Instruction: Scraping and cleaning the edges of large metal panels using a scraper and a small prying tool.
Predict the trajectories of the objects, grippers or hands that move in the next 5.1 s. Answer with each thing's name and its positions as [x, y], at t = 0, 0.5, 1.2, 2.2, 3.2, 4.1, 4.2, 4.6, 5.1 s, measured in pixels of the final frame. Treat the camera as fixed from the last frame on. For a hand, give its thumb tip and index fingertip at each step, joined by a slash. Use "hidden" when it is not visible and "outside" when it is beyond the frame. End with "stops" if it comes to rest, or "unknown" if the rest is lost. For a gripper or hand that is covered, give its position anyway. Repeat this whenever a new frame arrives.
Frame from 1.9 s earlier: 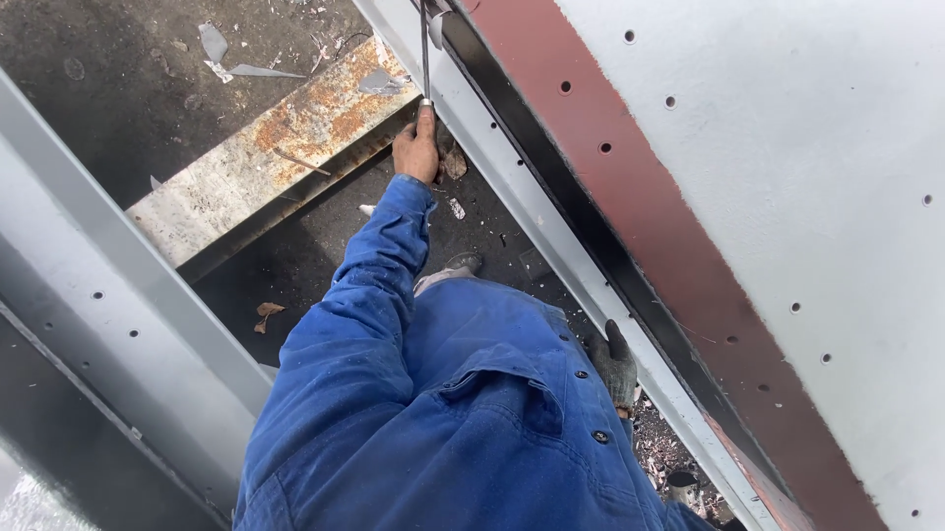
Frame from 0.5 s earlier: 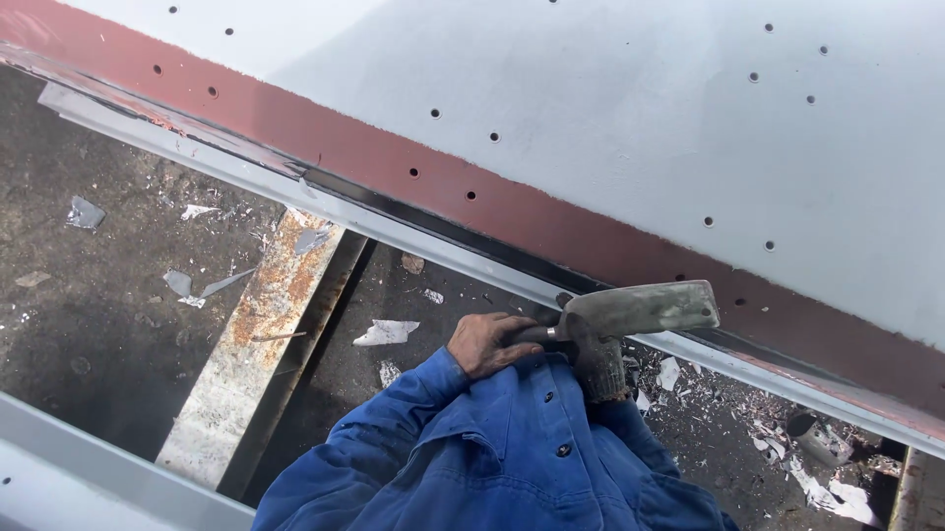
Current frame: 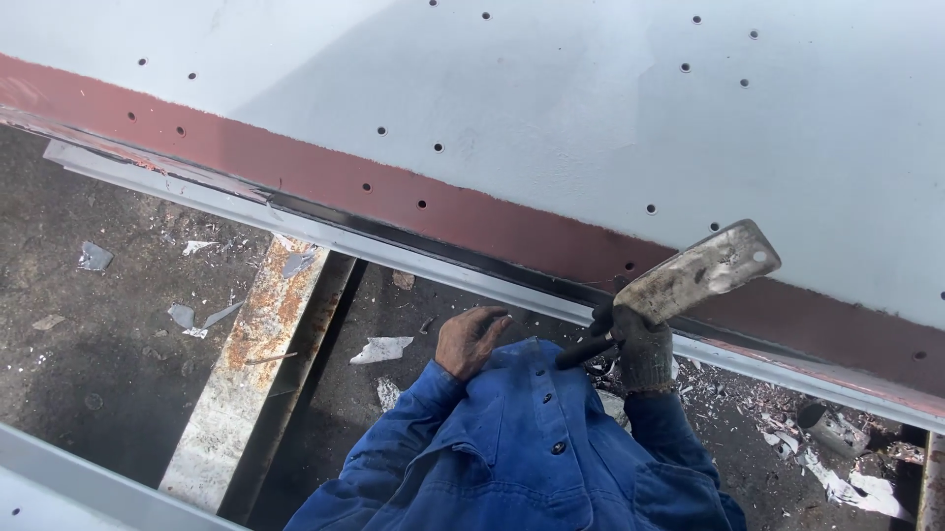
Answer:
cleaver-shaped metal scraper with dark handle: [679, 285] [585, 261] [478, 216] stops
left hand: [506, 319]/[505, 311] [406, 292]/[397, 282] [276, 202]/[263, 190] [286, 219]/[272, 211] [269, 202]/[267, 200] [281, 227]/[286, 220] [284, 232]/[290, 225] [295, 250]/[292, 231] [327, 235]/[300, 212]
right hand: [610, 300]/[616, 298] [574, 302]/[578, 319] [481, 248]/[490, 255] [493, 247]/[502, 255] [494, 248]/[504, 259] stops

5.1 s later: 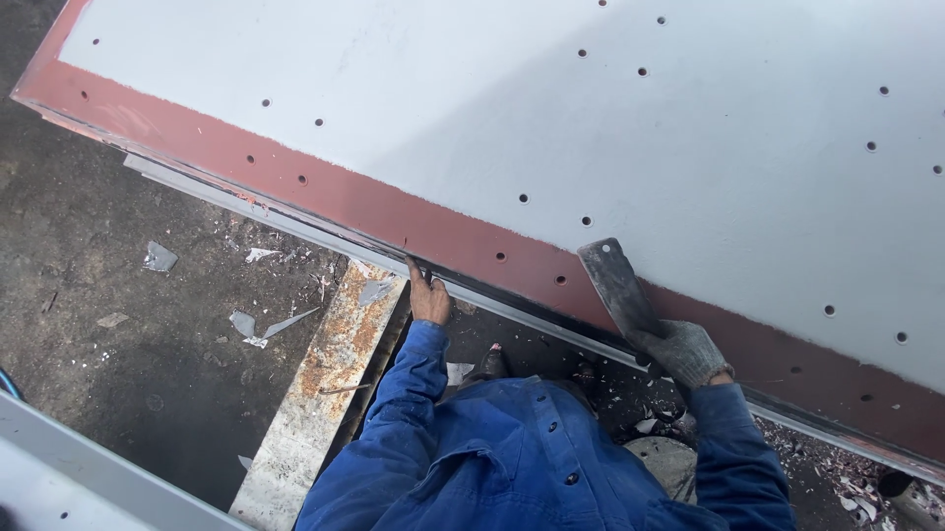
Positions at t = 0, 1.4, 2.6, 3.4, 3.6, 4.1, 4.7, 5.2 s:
cleaver-shaped metal scraper with dark handle: [622, 294] [621, 292] [619, 290] [620, 291] [618, 290] [617, 292] [626, 293] [595, 307]
left hand: [434, 285]/[406, 258] [440, 280]/[408, 258] [440, 278]/[411, 258] [440, 276]/[414, 259] [440, 277]/[413, 259] [433, 275]/[404, 256] [473, 309]/[462, 292] [518, 351]/[516, 359]
right hand: [636, 339]/[644, 343] [630, 337]/[640, 343] [631, 337]/[639, 344] [633, 337]/[639, 342] [632, 337]/[637, 344] [628, 335]/[635, 345] [627, 334]/[637, 337] [606, 352]/[611, 357]

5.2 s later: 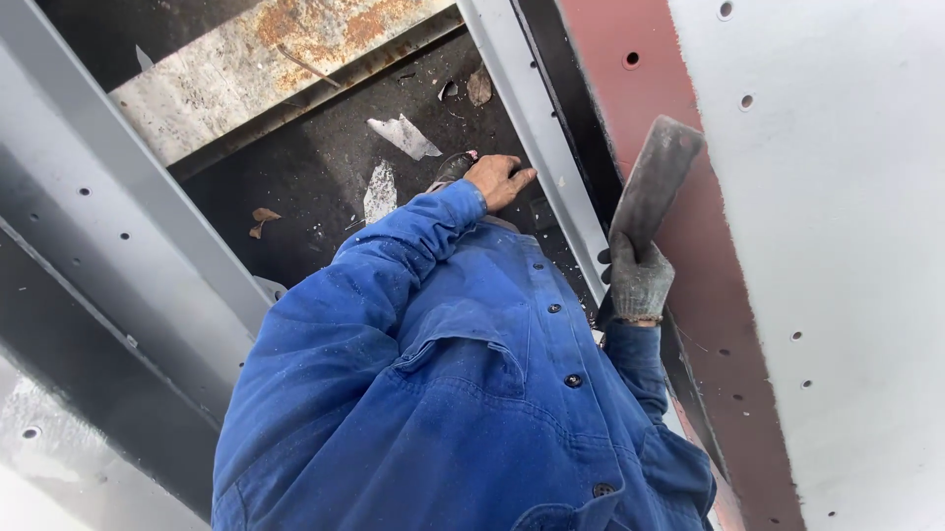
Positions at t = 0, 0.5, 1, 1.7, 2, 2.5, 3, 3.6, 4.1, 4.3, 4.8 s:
cleaver-shaped metal scraper with dark handle: [650, 195] [565, 163] [517, 31] outside [538, 30] [526, 9] outside outside outside outside outside
left hand: [532, 175]/[518, 181] [554, 168]/[531, 187] [532, 55]/[515, 75] outside [543, 12]/[528, 9] outside outside outside outside outside outside
right hand: [621, 239]/[617, 245] [559, 221]/[563, 212] [506, 136]/[529, 90] [522, 76]/[547, 47] [538, 126]/[565, 82] [523, 90]/[555, 49] [510, 62]/[533, 17] [536, 53]/outside [535, 53]/outside [532, 39]/outside [535, 59]/[556, 38]

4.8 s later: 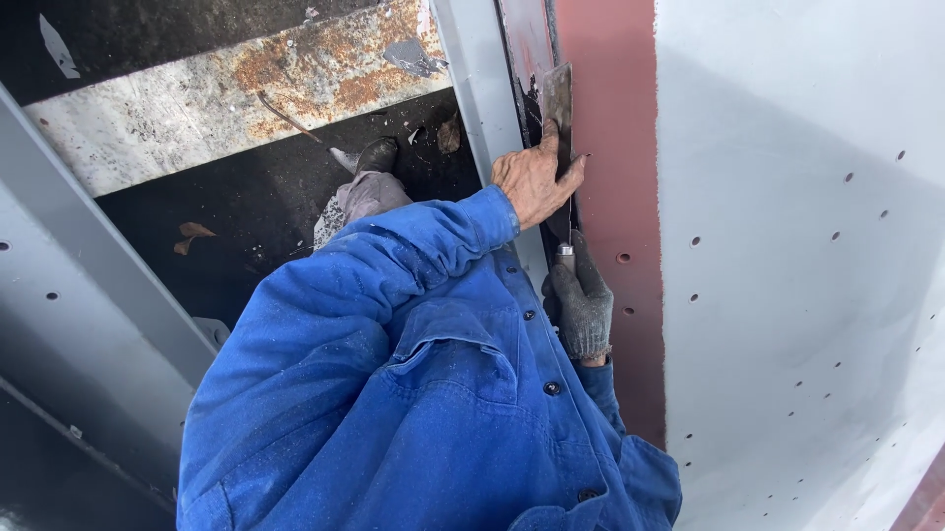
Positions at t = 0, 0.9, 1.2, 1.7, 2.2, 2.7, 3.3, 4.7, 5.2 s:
cleaver-shaped metal scraper with dark handle: [558, 170] [542, 124] [532, 109] [548, 134] [535, 64] [526, 70] outside outside outside
left hand: [582, 161]/[548, 122] [560, 113]/[534, 78] [551, 98]/[526, 54] [565, 113]/[537, 72] [551, 45]/[522, 3] [541, 58]/[515, 7] outside unknown
right hand: [564, 262]/[579, 237] [531, 216]/[542, 200] [522, 203]/[530, 186] [551, 227]/[548, 205] [529, 172]/[537, 150] [513, 166]/[518, 147] [497, 99]/[509, 85] outside outside

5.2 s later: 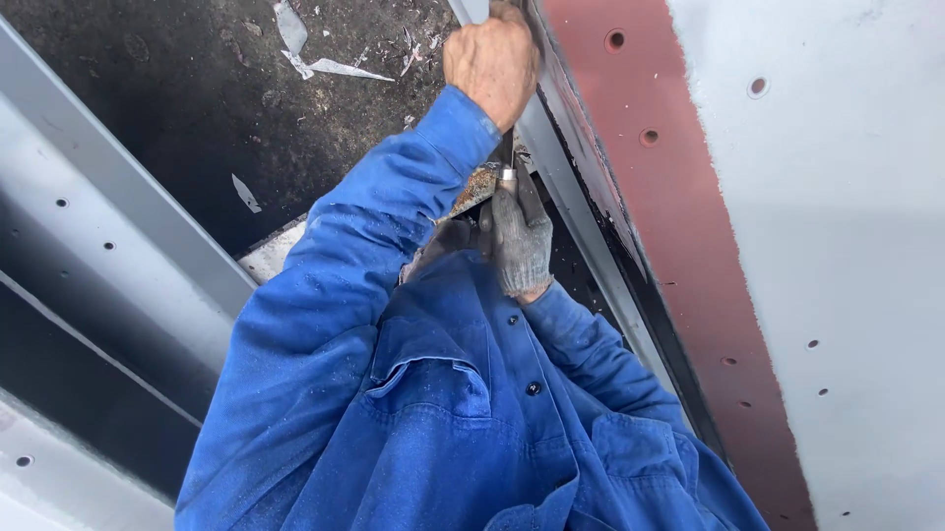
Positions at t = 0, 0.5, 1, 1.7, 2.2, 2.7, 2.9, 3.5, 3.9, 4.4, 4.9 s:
cleaver-shaped metal scraper with dark handle: [506, 103] [511, 81] outside outside outside outside outside outside [569, 204] [588, 232] [556, 237]
left hand: [518, 37]/[508, 36] [518, 22]/outside outside outside outside unknown
right hand: [504, 192]/[512, 163] [502, 179]/[509, 153] [470, 113]/[463, 103] [462, 29]/[455, 28] outside outside outside outside [584, 269]/[594, 245] [596, 301]/[604, 279] [579, 305]/[577, 285]

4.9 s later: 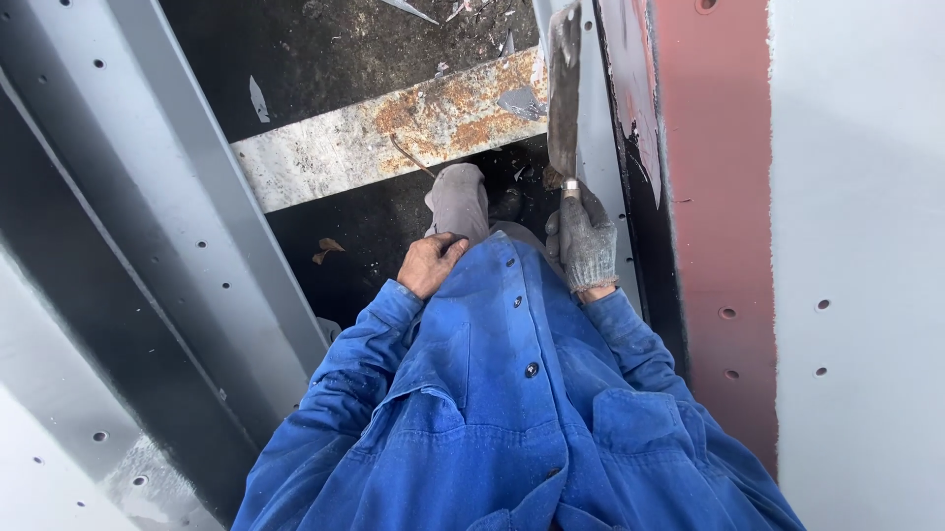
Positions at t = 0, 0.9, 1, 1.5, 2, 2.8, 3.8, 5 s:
cleaver-shaped metal scraper with dark handle: [563, 115] [579, 146] [577, 141] [588, 149] [582, 138] [589, 139] [585, 135] [581, 129]
left hand: [464, 244]/[462, 248] [578, 196]/[568, 214] [574, 195]/[566, 211] [581, 197]/[582, 215] [586, 188]/[586, 205] [586, 198]/[584, 215] [588, 185]/[583, 201] [602, 176]/[610, 195]
right hand: [570, 196]/[572, 186] [562, 221]/[561, 219] [558, 219]/[557, 216] [569, 221]/[573, 213] [574, 212]/[581, 205] [570, 223]/[574, 215] [577, 213]/[577, 210] [599, 214]/[575, 224]

